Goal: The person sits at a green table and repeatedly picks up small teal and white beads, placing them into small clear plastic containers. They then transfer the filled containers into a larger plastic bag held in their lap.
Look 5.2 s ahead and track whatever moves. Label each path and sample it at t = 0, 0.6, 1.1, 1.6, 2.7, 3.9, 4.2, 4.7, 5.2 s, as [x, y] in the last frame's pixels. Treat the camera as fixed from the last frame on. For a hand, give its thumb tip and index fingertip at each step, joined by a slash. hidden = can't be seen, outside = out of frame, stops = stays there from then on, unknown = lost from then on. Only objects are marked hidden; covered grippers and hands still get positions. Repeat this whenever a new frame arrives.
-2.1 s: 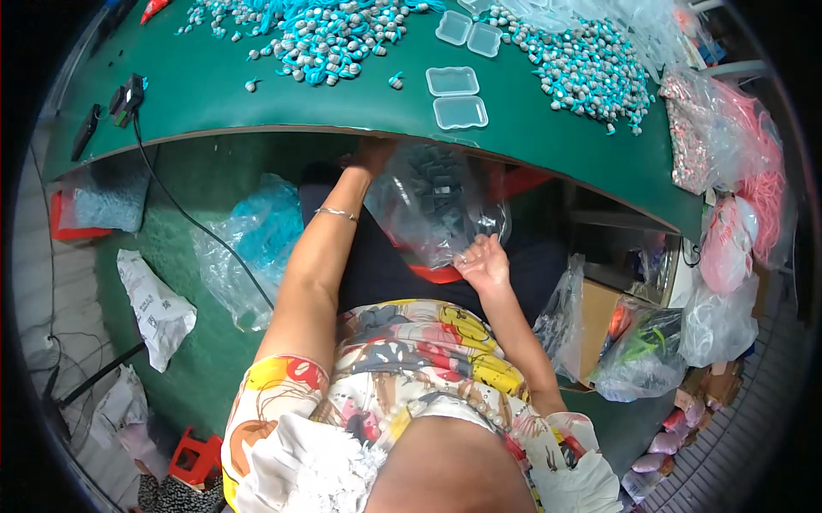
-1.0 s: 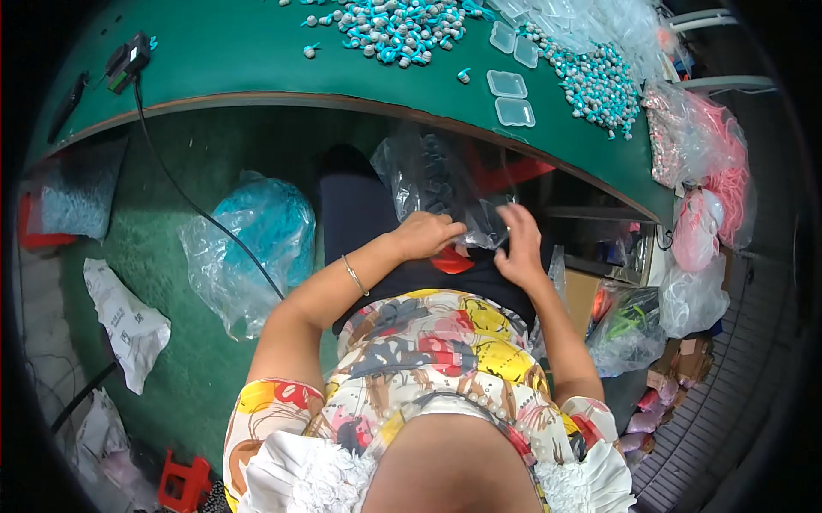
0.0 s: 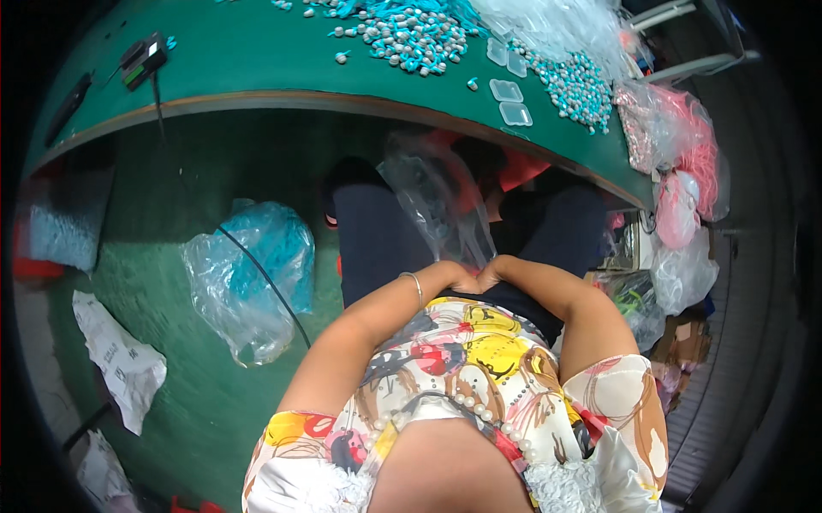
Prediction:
large clear plastic bag: [439, 205] [433, 205] [442, 200] [508, 193] stops
teal cord bundle: hidden hidden hidden hidden hidden [462, 33] [465, 33] [513, 102] [504, 116]
teal and white bead: [473, 85] [473, 85] [473, 85] [473, 85] [503, 107] [505, 121] [506, 120] [507, 121] hidden
left hand: [485, 296]/[479, 298] [459, 293]/[452, 291] [422, 266]/[420, 255] [485, 133]/[486, 124] [491, 110]/[491, 103] [502, 136]/[498, 106] stops
right hand: [476, 299]/[474, 296] [452, 281]/[455, 278] [445, 259]/[436, 258] [534, 154]/[534, 144] [525, 114]/[524, 106] [467, 41]/[466, 34] [470, 40]/[467, 39] [527, 106]/[527, 100] [520, 116]/[516, 105]

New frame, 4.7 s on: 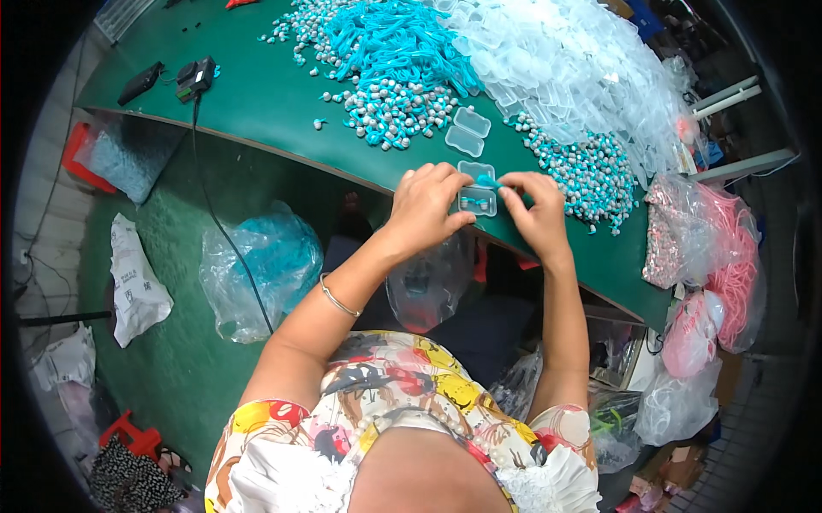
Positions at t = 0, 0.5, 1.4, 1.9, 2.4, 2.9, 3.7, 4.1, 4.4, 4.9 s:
large clear plastic bag: [430, 280] [430, 280] [430, 280] [430, 280] [430, 280] [426, 269] [427, 263] [429, 264] [425, 262] [422, 264]
small clear hinged container: [477, 189] [474, 188] [480, 206] [475, 271] hidden hidden hidden hidden hidden hidden
small clear hinged container: [467, 132] [467, 132] [467, 132] [472, 133] [483, 169] stops
teal cord bundle: [487, 181] [473, 195] hidden hidden hidden hidden hidden hidden hidden hidden
left hand: [468, 218]/[468, 183] [467, 217]/[466, 183] [472, 209]/[469, 194] [469, 270]/[463, 259] [423, 131]/[424, 128] [425, 133]/[428, 132] [414, 127]/[416, 122] [417, 126]/[417, 121] [413, 126]/[413, 123] [424, 129]/[429, 125]
right hand: [502, 187]/[503, 181] [492, 198]/[488, 185] [480, 215]/[483, 196] [473, 163]/[476, 151] [492, 203]/[494, 193] [470, 263]/[477, 241] [375, 307]/[369, 299] [354, 313]/[347, 310] [352, 322]/[349, 317] [380, 314]/[370, 304]

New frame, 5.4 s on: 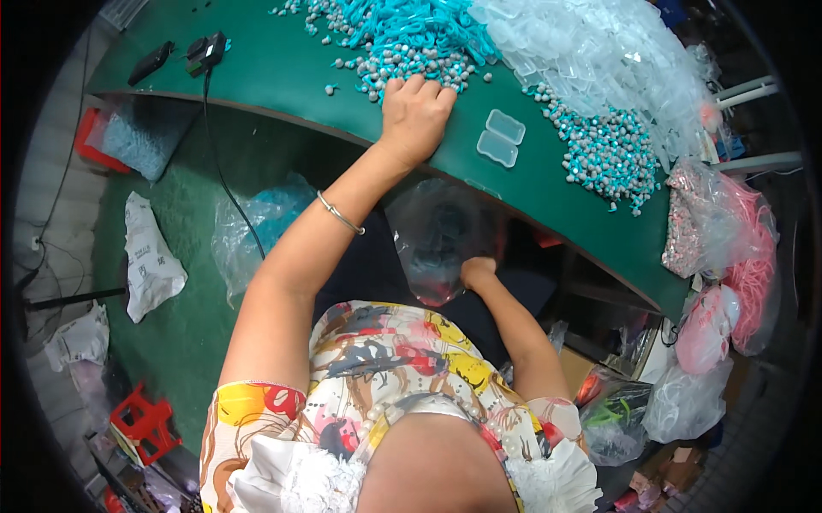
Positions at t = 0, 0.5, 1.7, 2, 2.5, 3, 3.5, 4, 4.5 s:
teal cord bundle: hidden hidden hidden hidden [486, 53] [516, 96] [494, 148] stops
left hand: [443, 104]/[445, 103] [448, 112]/[454, 111] [487, 153]/[489, 144] [488, 159]/[491, 135] [491, 170]/[494, 136] [491, 170]/[491, 136] [488, 169]/[489, 135] [491, 170]/[491, 128] [490, 169]/[494, 121]
right hand: [465, 281]/[464, 275] [534, 178]/[532, 174] [512, 163]/[506, 156] [520, 152]/[517, 140] [487, 58]/[497, 51] [528, 111]/[528, 101] [513, 156]/[511, 149] [515, 138]/[519, 124] [516, 155]/[518, 141]

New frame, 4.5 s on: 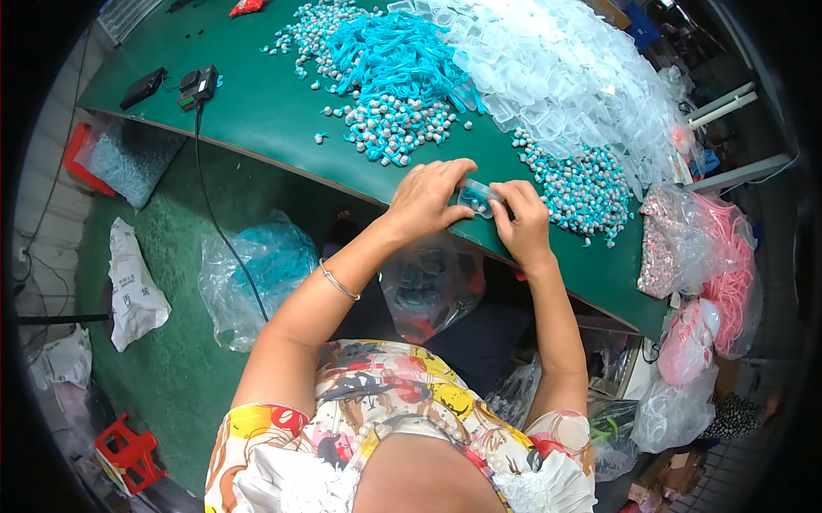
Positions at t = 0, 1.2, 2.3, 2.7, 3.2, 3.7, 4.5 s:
small clear hinged container: [478, 198] [455, 199] hidden hidden hidden hidden hidden
small clear hinged container: hidden hidden [495, 183] [483, 196] stops
teal and white bead: hidden hidden hidden hidden [477, 112] [474, 199] [476, 206]
left hand: [469, 215]/[473, 169] [447, 191]/[444, 189] [463, 124]/[467, 122] [461, 133]/[462, 134] [471, 132]/[476, 128] [466, 203]/[475, 194] [469, 215]/[479, 186]
right hand: [493, 201]/[495, 187] [458, 198]/[464, 195] [501, 209]/[506, 198] [525, 166]/[528, 161] [511, 144]/[510, 139] [483, 212]/[486, 206] [481, 110]/[486, 103]

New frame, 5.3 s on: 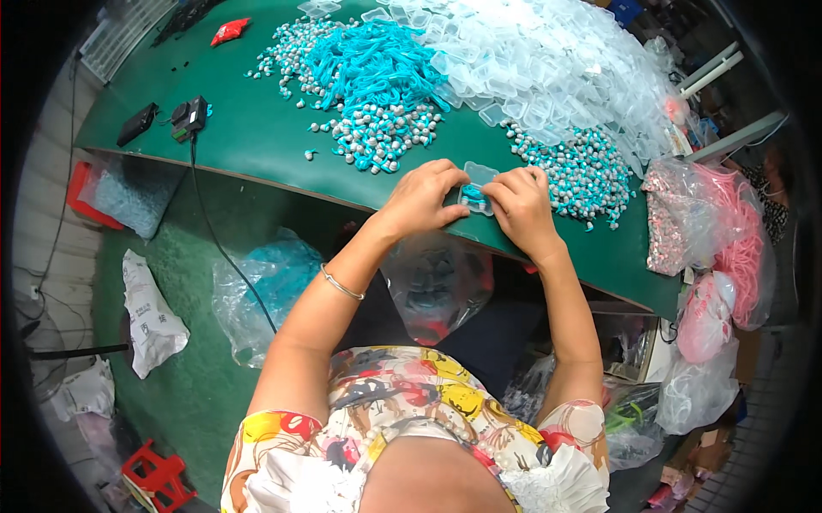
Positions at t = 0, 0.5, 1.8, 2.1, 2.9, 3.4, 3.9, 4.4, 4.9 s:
small clear hinged container: hidden hidden [497, 113] [477, 180] [467, 198] [463, 193] [468, 196] stops
teal cord bundle: hidden hidden hidden hidden hidden hidden [443, 105] [465, 139] [462, 206]
teal and white bead: hidden hidden hidden hidden [425, 185] [459, 213] [461, 210] [461, 212] hidden
left hand: [462, 210]/[465, 181] [464, 212]/[467, 179] [462, 289]/[458, 279] [396, 174]/[397, 162] [423, 186]/[423, 175] [458, 213]/[458, 203] [463, 227]/[460, 194] stops
right hand: [491, 195]/[488, 189] [494, 182]/[495, 170] [506, 123]/[506, 116] [495, 198]/[492, 190] [510, 129]/[509, 128] [473, 212]/[476, 207] [452, 114]/[452, 107] [479, 151]/[477, 138] [481, 207]/[477, 202]

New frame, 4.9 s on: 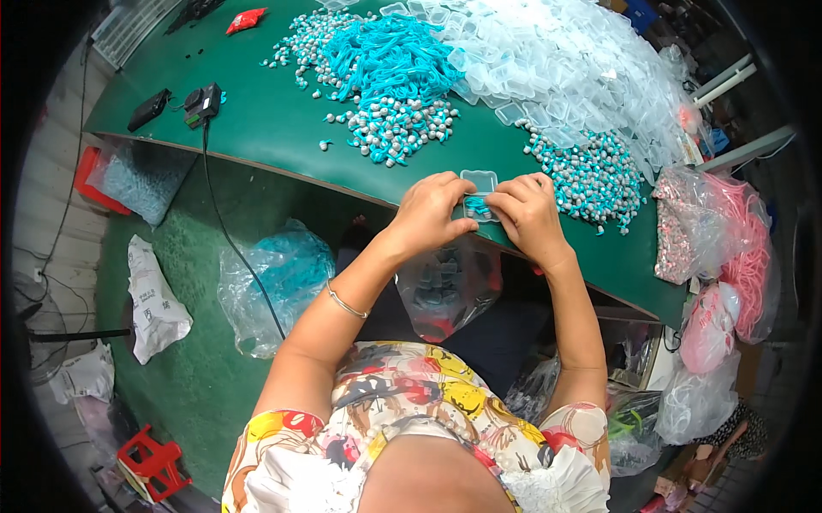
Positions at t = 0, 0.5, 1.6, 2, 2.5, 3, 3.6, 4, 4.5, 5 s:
small clear hinged container: [480, 196] [482, 197] [488, 208] [484, 209] [492, 252] hidden hidden hidden hidden hidden
small clear hinged container: hidden hidden hidden hidden [515, 116] [482, 128] [490, 171] [481, 177] stops
left hand: [471, 226]/[470, 194] [471, 226]/[472, 189] [473, 223]/[478, 192] [476, 220]/[474, 196] [484, 262]/[479, 244] [456, 189]/[463, 178] [447, 136]/[448, 134] [451, 133]/[452, 133] [434, 129]/[441, 127] [444, 125]/[445, 129]
right hand: [495, 206]/[491, 200] [490, 187]/[490, 171] [506, 234]/[505, 215] [490, 217]/[490, 197] [506, 146]/[513, 137] [483, 147]/[492, 138] [505, 161]/[512, 145] [527, 131]/[530, 128] [519, 175]/[518, 171] [516, 192]/[520, 189]

